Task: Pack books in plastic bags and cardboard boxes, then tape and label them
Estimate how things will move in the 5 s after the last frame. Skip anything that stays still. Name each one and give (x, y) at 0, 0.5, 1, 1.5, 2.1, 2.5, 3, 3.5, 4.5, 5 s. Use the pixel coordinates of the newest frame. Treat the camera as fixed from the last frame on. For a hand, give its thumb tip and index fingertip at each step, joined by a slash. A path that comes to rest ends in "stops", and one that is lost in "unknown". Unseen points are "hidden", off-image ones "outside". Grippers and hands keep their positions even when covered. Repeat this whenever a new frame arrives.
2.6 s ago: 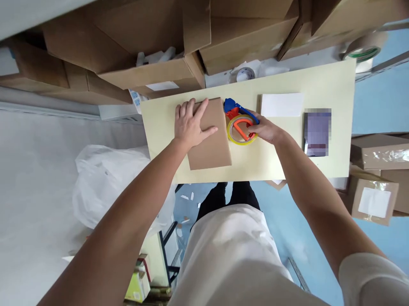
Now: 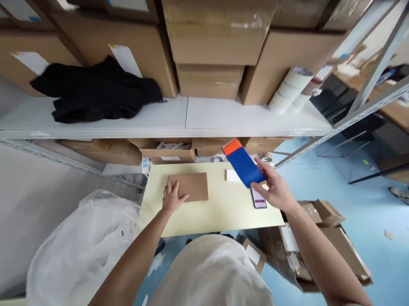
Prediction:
small brown cardboard box: (189, 187) (189, 191) (190, 190) (201, 201) (199, 198) stops
orange and blue tape dispenser with yellow tape: (244, 164) (230, 110) stops
white adhesive label: hidden hidden hidden hidden hidden (234, 176) (236, 177) (237, 175) (233, 171) (226, 178)
left hand: (187, 195)/(178, 182) (178, 208)/(164, 196) (176, 212)/(173, 199) (180, 202)/(181, 205) (182, 202)/(176, 192) (217, 191)/(215, 183) (223, 185)/(222, 181) (232, 181)/(231, 175) (232, 167)/(229, 158) (231, 171)/(229, 174)
right hand: (251, 184)/(253, 157) (221, 120)/(221, 108) (206, 210)/(206, 195) (217, 202)/(222, 196) (223, 204)/(228, 196) (240, 184)/(237, 175) (243, 186)/(237, 185) (241, 180)/(243, 182) (234, 169)/(232, 172) (234, 175)/(230, 167)

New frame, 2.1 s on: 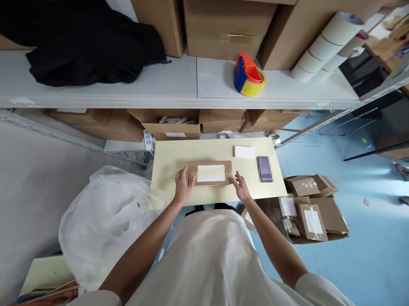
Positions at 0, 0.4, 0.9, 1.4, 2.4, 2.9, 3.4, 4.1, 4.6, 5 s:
white adhesive label: hidden (242, 153) (243, 154) (246, 151) (244, 148) (236, 154) (231, 147) (245, 152) (221, 179) (189, 186)
left hand: (194, 177)/(187, 167) (228, 166)/(226, 159) (234, 161)/(232, 157) (243, 157)/(241, 151) (244, 143)/(242, 134) (241, 147)/(239, 150) (233, 137)/(231, 140) (240, 169)/(238, 167) (215, 187)/(215, 188) (203, 197)/(206, 200)
right hand: (233, 179)/(237, 172) (247, 161)/(245, 152) (250, 162)/(244, 161) (250, 157)/(251, 159) (245, 145)/(242, 148) (244, 151)/(240, 143) (246, 147)/(248, 135) (242, 172)/(239, 163) (224, 191)/(219, 183) (206, 202)/(201, 197)

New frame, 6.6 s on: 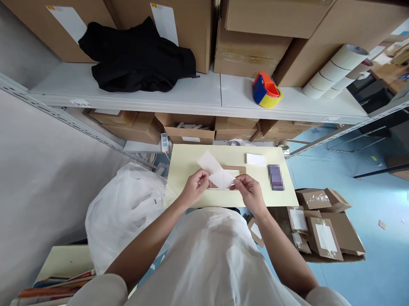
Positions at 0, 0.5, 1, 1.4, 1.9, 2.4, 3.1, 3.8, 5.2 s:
white adhesive label: (223, 178) (247, 165) (252, 164) (238, 171) (235, 182) (229, 187) (227, 177) stops
translucent label backing paper: (208, 163) (199, 149) (201, 123) hidden hidden hidden hidden hidden hidden
left hand: (210, 177)/(208, 182) (188, 145)/(188, 147) (196, 119)/(198, 119) (242, 181)/(238, 176) (222, 181)/(219, 183) (217, 184)/(217, 187) (216, 175)/(211, 169) (211, 176)/(205, 168) (215, 171)/(206, 173)
right hand: (234, 182)/(233, 183) (264, 173)/(263, 176) (264, 173)/(263, 175) (246, 170)/(245, 174) (253, 182)/(255, 175) (243, 185)/(242, 188) (239, 175)/(241, 171) (242, 177)/(248, 170) (240, 183)/(247, 176)

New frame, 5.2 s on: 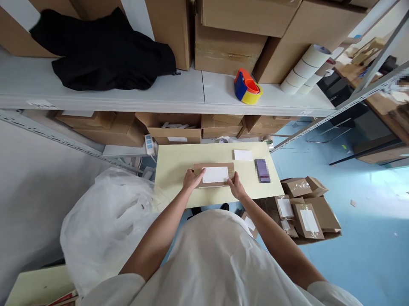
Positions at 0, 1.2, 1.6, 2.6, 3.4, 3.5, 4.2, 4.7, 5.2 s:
small brown cardboard box: (214, 175) (334, 212) (322, 209) stops
white adhesive label: (215, 174) (332, 212) (321, 208) stops
left hand: (203, 170)/(195, 172) (356, 201)/(344, 191) (288, 203)/(284, 197) (144, 279)/(141, 266) outside outside outside outside outside
right hand: (228, 179)/(235, 171) (373, 236)/(382, 239) (319, 219)/(320, 214) (185, 228)/(179, 224) (114, 293)/(111, 294) outside outside outside outside

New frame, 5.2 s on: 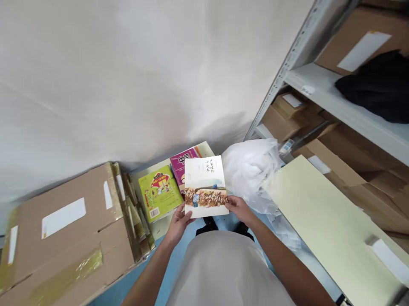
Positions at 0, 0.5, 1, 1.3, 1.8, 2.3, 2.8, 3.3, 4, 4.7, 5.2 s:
white book with illustrated cover: (205, 186) (326, 220) (386, 247) (387, 231) (379, 218) (401, 222) outside outside outside outside outside
left hand: (193, 211)/(190, 200) (293, 227)/(287, 209) (334, 232)/(321, 226) (335, 218)/(326, 216) (330, 204)/(322, 199) (342, 206)/(333, 199) (356, 208)/(347, 207) (359, 199)/(344, 194) (363, 212)/(350, 206) (348, 209)/(336, 203) (365, 217)/(354, 207)
right hand: (224, 205)/(221, 203) (369, 217)/(345, 207) outside outside outside outside outside outside outside outside outside

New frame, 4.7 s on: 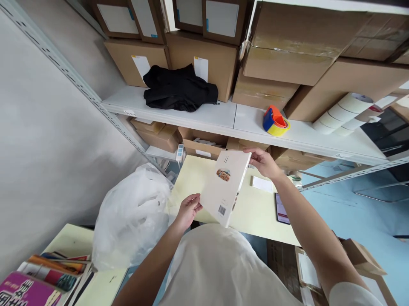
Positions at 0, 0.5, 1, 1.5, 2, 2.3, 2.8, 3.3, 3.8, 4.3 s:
white book with illustrated cover: (225, 185) (226, 181) (222, 192) (213, 176) (200, 176) (194, 167) (192, 167) (194, 165) (207, 156) hidden
left hand: (200, 199)/(198, 196) (203, 201)/(204, 192) (197, 204)/(198, 203) (194, 193)/(194, 190) (188, 190)/(187, 183) (181, 180)/(181, 175) (180, 179)/(182, 175) (185, 174)/(185, 169) (250, 144)/(248, 140) unknown
right hand: (248, 161)/(245, 153) (232, 160)/(231, 154) (242, 179)/(241, 176) (226, 192)/(225, 187) (211, 191)/(210, 190) (203, 180)/(202, 179) (201, 180)/(200, 177) (217, 175)/(221, 171) (291, 134)/(294, 132) (289, 129)/(287, 127)

